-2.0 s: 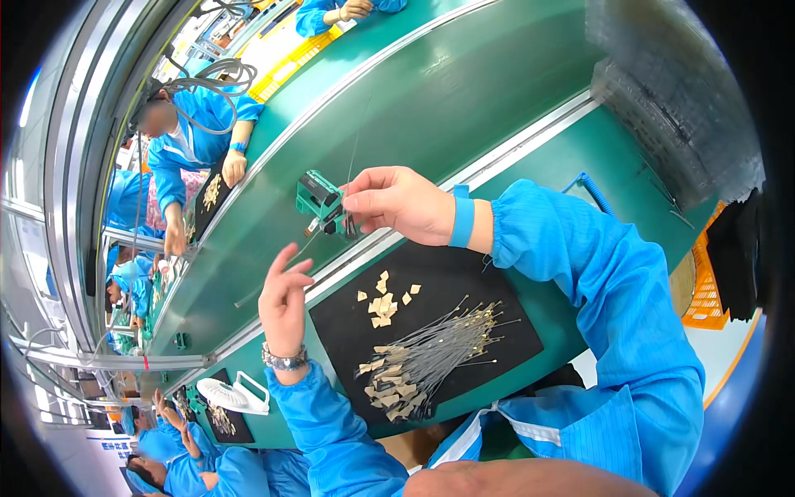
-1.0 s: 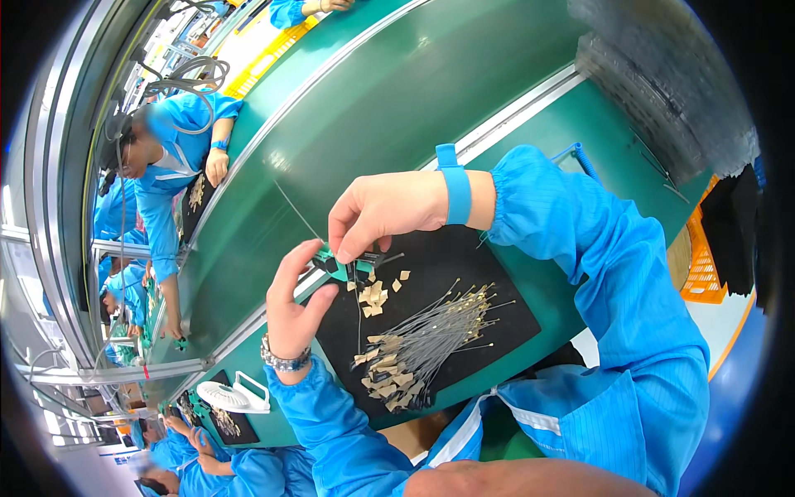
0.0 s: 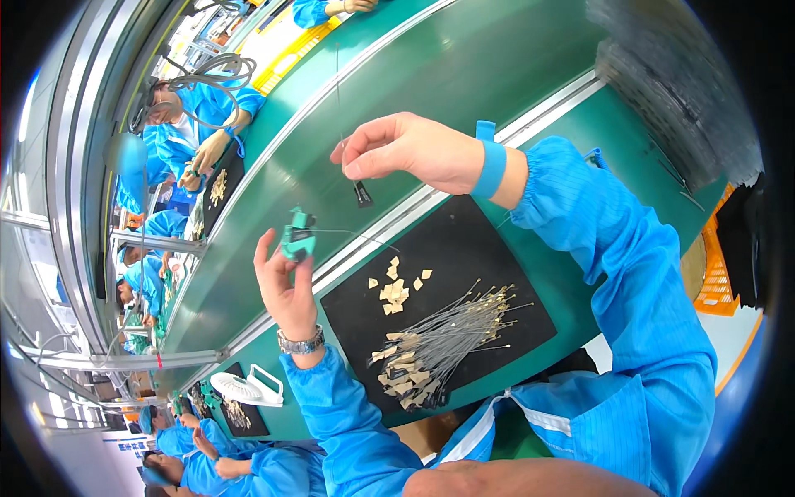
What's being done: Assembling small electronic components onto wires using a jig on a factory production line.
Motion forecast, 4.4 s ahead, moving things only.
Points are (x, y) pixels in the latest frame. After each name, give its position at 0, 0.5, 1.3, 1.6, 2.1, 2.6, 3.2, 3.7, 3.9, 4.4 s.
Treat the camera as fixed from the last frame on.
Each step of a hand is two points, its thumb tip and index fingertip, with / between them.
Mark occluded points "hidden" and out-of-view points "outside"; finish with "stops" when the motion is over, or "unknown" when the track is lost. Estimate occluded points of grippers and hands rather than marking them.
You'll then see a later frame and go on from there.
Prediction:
green plastic jig: (298, 236) (245, 257) (289, 135) (310, 152) (318, 148) (296, 122) (296, 122) (296, 122) hidden hidden
thin wire with black antenna tab: (361, 193) (365, 195) (376, 188) (383, 185) (392, 184) (401, 182) (400, 177) (410, 170) stops
left hand: (304, 259)/(289, 248) (237, 276)/(246, 248) (299, 146)/(289, 149) (290, 156)/(300, 163) (310, 155)/(307, 160) (309, 148)/(308, 148) (313, 276)/(304, 268) (322, 274)/(309, 265) unknown
right hand: (353, 171)/(349, 173) (356, 176)/(351, 176) (367, 176)/(366, 177) (373, 173)/(369, 171) (381, 174)/(383, 174) (391, 172)/(389, 170) (396, 161)/(396, 162) (408, 155)/(407, 154) (409, 156)/(408, 156) (406, 162)/(407, 160)

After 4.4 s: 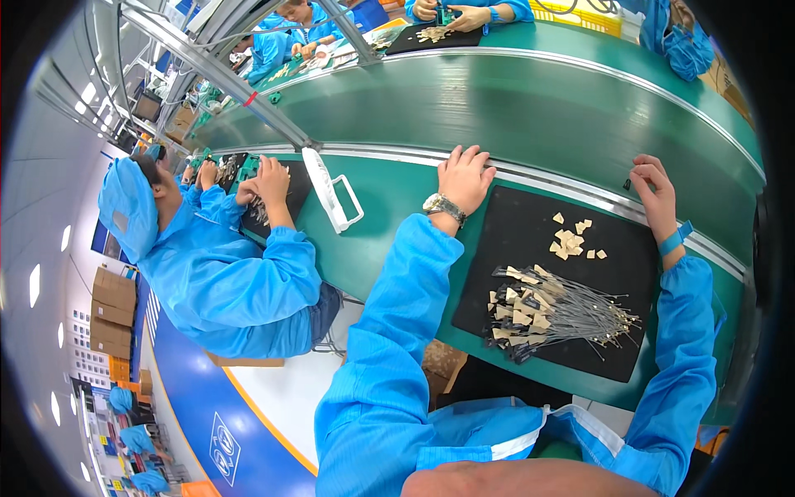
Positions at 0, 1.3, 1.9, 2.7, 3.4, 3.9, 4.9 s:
left hand: (493, 171)/(487, 155) (486, 171)/(477, 155) (480, 169)/(467, 157) (479, 167)/(469, 158) (487, 166)/(478, 159) (493, 168)/(482, 153) (496, 171)/(490, 162)

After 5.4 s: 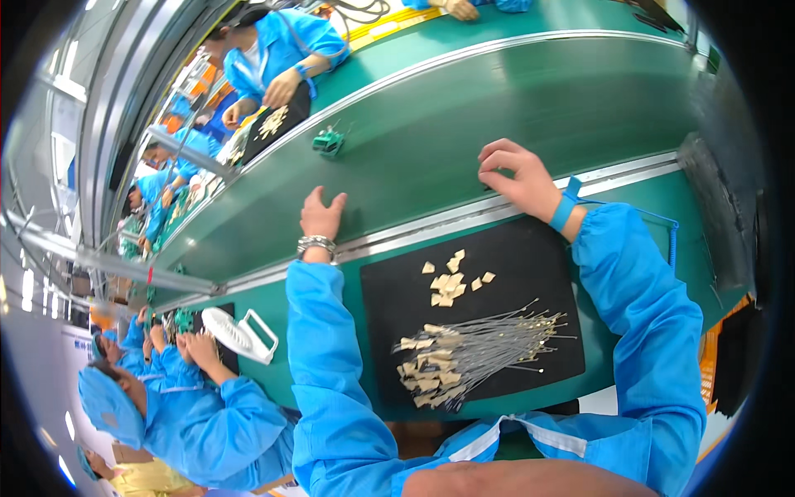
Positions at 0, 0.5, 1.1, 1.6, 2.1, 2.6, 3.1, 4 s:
green plastic jig: (328, 143) (330, 142) (364, 103) (388, 102) (401, 98) (401, 98) hidden hidden
left hand: (342, 196)/(318, 188) (338, 151)/(315, 144) (375, 119)/(347, 110) (398, 114)/(364, 118) (344, 237)/(335, 231) (340, 246)/(334, 235) (345, 244)/(341, 234) (354, 241)/(352, 232)

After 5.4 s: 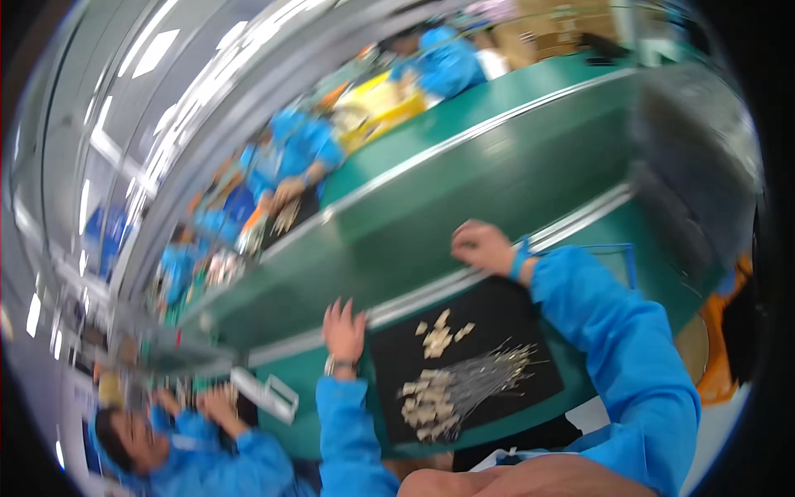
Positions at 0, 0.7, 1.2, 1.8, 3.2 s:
left hand: (363, 314)/(351, 300) (366, 316)/(354, 306) (337, 369)/(332, 369) (307, 451)/(286, 478) (418, 472)/(420, 458)

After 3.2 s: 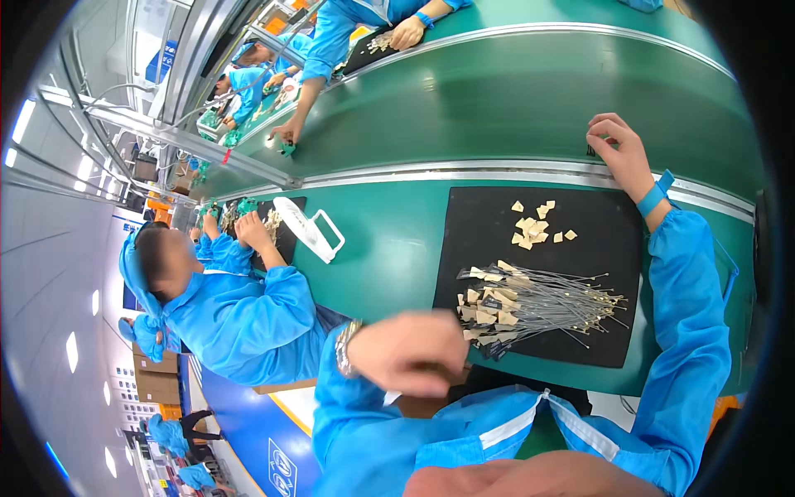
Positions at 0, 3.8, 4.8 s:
left hand: (446, 386)/(455, 371) (515, 345)/(512, 332) (499, 389)/(505, 377)

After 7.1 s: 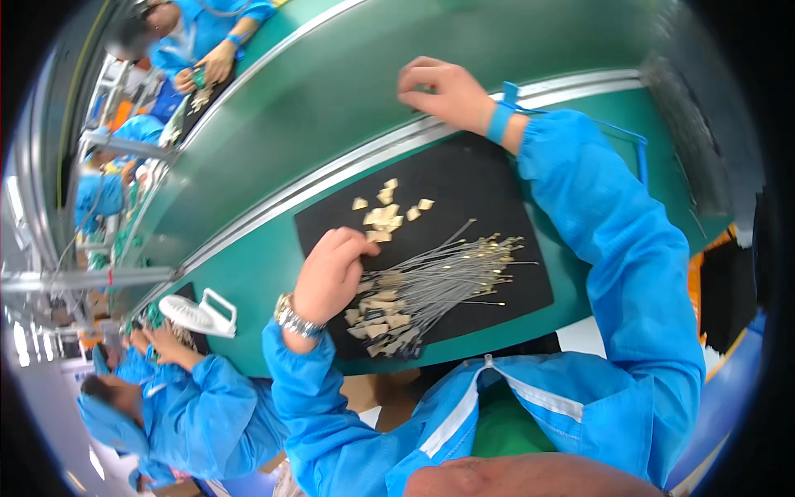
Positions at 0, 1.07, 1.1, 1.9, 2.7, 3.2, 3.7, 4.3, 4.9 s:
thin wire with black antenna tab: (409, 107) (432, 97) (430, 99) (423, 103) (421, 104) (420, 104) (403, 104) hidden hidden
left hand: (355, 259)/(373, 253) (433, 390)/(453, 451) (424, 396)/(448, 454) (349, 179)/(327, 188) (286, 202)/(291, 213) (290, 207)/(290, 198) (289, 216)/(289, 206) (283, 208)/(279, 200) (289, 200)/(281, 196)
right hand: (407, 97)/(408, 94) (429, 84)/(432, 83) (428, 85)/(431, 84) (422, 91)/(423, 89) (419, 91)/(422, 90) (417, 92)/(420, 91) (403, 90)/(404, 88) (392, 87)/(390, 85) (395, 90)/(396, 87)

